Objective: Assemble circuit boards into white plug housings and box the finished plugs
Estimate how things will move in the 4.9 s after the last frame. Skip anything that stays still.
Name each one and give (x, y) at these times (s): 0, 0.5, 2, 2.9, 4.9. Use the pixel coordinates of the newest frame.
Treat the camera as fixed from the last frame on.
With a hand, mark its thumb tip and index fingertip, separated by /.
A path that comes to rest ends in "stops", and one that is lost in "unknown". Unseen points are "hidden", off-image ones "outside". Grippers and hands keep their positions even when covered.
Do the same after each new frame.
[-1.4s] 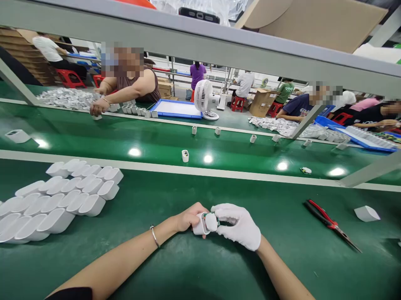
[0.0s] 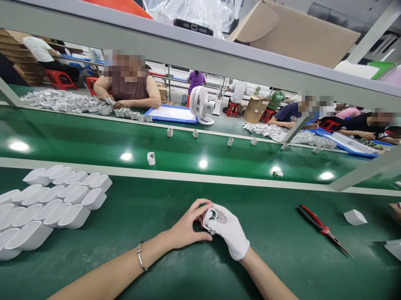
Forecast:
white plug housing: (211, 219) (193, 232) (206, 238) (254, 173) (185, 175)
circuit board with white cap: (212, 216) (206, 222) (208, 219) hidden hidden
black tweezers: hidden hidden (234, 219) (232, 241) (232, 241)
left hand: (211, 237)/(215, 205) (209, 233)/(217, 211) (211, 224)/(217, 216) (210, 220)/(214, 217) (154, 215)/(168, 208)
right hand: (208, 221)/(208, 205) (209, 218)/(208, 211) (239, 222)/(235, 222) (250, 166)/(252, 165) unknown

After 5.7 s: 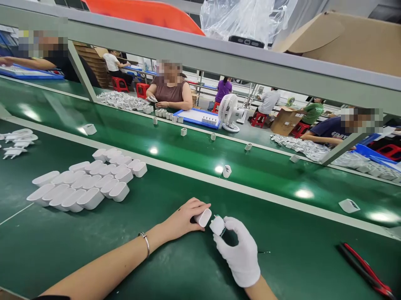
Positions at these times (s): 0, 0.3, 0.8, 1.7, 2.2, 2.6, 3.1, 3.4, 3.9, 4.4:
white plug housing: (204, 217) (206, 221) (205, 224) (211, 230) (205, 220) (207, 230) (206, 230) (206, 230) (203, 232) (200, 233)
circuit board with white cap: (217, 225) (212, 230) (211, 228) (211, 230) (205, 220) (208, 230) (207, 230) (207, 230) (206, 231) (203, 232)
black tweezers: (262, 252) (262, 252) (262, 252) (262, 252) (241, 230) (222, 226) (221, 228) (217, 227) (219, 228) (219, 229)
left hand: (204, 231)/(213, 206) (204, 227)/(215, 211) (204, 227)/(215, 212) (208, 240)/(219, 216) (205, 228)/(214, 213) (208, 243)/(218, 224) (207, 241)/(218, 225) (207, 241)/(218, 228) stops
right hand: (220, 233)/(223, 226) (214, 240)/(219, 230) (214, 237)/(216, 225) (223, 235)/(221, 223) (247, 246)/(242, 228) (236, 232)/(227, 228) (240, 240)/(222, 232) (231, 231)/(220, 236) (234, 230)/(221, 233) (234, 231)/(219, 233)

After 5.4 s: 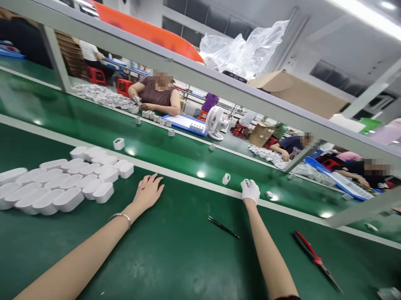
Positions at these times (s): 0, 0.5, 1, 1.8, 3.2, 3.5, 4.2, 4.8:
white plug housing: (220, 186) (228, 175) stops
white plug housing: hidden hidden hidden (179, 201) (192, 228) (193, 230) (198, 237) (197, 222)
circuit board with white cap: (269, 195) (234, 213) (192, 234) (207, 229) hidden (206, 226) (211, 233) (204, 219)
black tweezers: (224, 227) (224, 227) (224, 227) (224, 227) (224, 227) (224, 227) (224, 227) (214, 220)
left hand: (163, 184)/(163, 178) (158, 183)/(158, 175) (124, 176)/(128, 166) (175, 214)/(185, 190) (197, 230)/(201, 215) (196, 230)/(199, 219) (204, 251)/(207, 225) (195, 232)/(203, 222)

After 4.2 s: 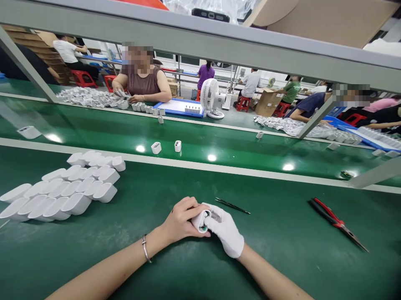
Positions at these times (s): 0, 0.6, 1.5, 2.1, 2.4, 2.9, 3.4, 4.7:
white plug housing: (202, 221) (201, 206) (201, 210) (201, 211) (201, 211) (200, 211) (200, 211) (226, 159)
circuit board with white cap: (204, 223) (202, 205) (202, 208) (202, 209) (203, 209) (203, 208) (203, 208) hidden
black tweezers: (232, 206) (220, 200) (214, 203) (213, 205) (213, 205) (213, 206) (212, 206) (236, 214)
left hand: (210, 232)/(209, 208) (201, 215)/(208, 204) (202, 217)/(209, 210) (202, 217)/(210, 209) (202, 217)/(210, 209) (202, 218)/(210, 210) (202, 217)/(210, 209) (166, 178)/(166, 180)
right hand: (204, 218)/(200, 205) (230, 203)/(222, 200) (232, 204)/(220, 203) (230, 205)/(217, 202) (231, 206)/(218, 203) (231, 206)/(218, 202) (229, 206)/(217, 202) (229, 162)/(232, 151)

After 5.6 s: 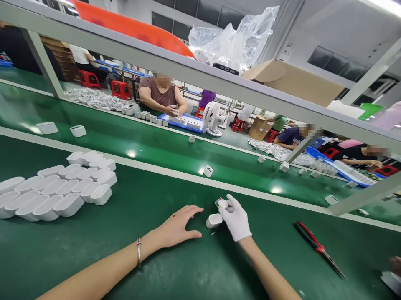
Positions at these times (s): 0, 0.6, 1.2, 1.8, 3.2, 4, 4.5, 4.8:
white plug housing: (214, 221) (198, 215) (199, 218) (200, 219) (203, 221) (204, 229) (200, 226) (200, 230)
circuit board with white cap: (222, 203) (214, 217) (213, 220) (223, 218) (230, 217) (223, 222) (207, 220) (206, 223)
black tweezers: (237, 219) (237, 219) (237, 219) (237, 219) (237, 219) (237, 219) (214, 222) (213, 222)
left hand: (200, 236)/(204, 212) (196, 225)/(200, 206) (195, 224)/(207, 207) (196, 225)/(207, 209) (197, 226)/(209, 212) (202, 237)/(211, 218) (195, 235)/(207, 223) (191, 236)/(209, 223)
right hand: (221, 206)/(227, 194) (207, 229)/(211, 215) (212, 231)/(214, 214) (214, 229)/(211, 213) (215, 231)/(211, 218) (211, 231)/(210, 214) (220, 225)/(212, 225) (220, 225)/(214, 230)

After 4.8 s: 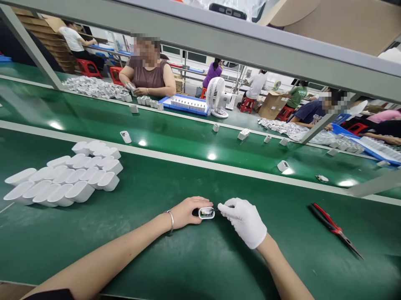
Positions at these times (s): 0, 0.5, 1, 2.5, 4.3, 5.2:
white plug housing: (206, 213) (208, 214) (209, 213) (208, 214) (242, 170) (252, 165)
circuit board with white cap: (322, 178) (322, 178) (322, 178) (322, 178) hidden (202, 198)
black tweezers: (217, 209) (217, 210) (225, 213) (223, 212) (246, 215) hidden
left hand: (198, 218)/(216, 206) (201, 219)/(218, 208) (206, 221)/(218, 216) (204, 223)/(217, 210) (132, 166)/(126, 158) (126, 168)/(130, 165)
right hand: (227, 209)/(220, 213) (229, 215)/(220, 216) (233, 213)/(231, 221) (228, 214)/(224, 216) (241, 171)/(240, 172) (215, 194)/(214, 195)

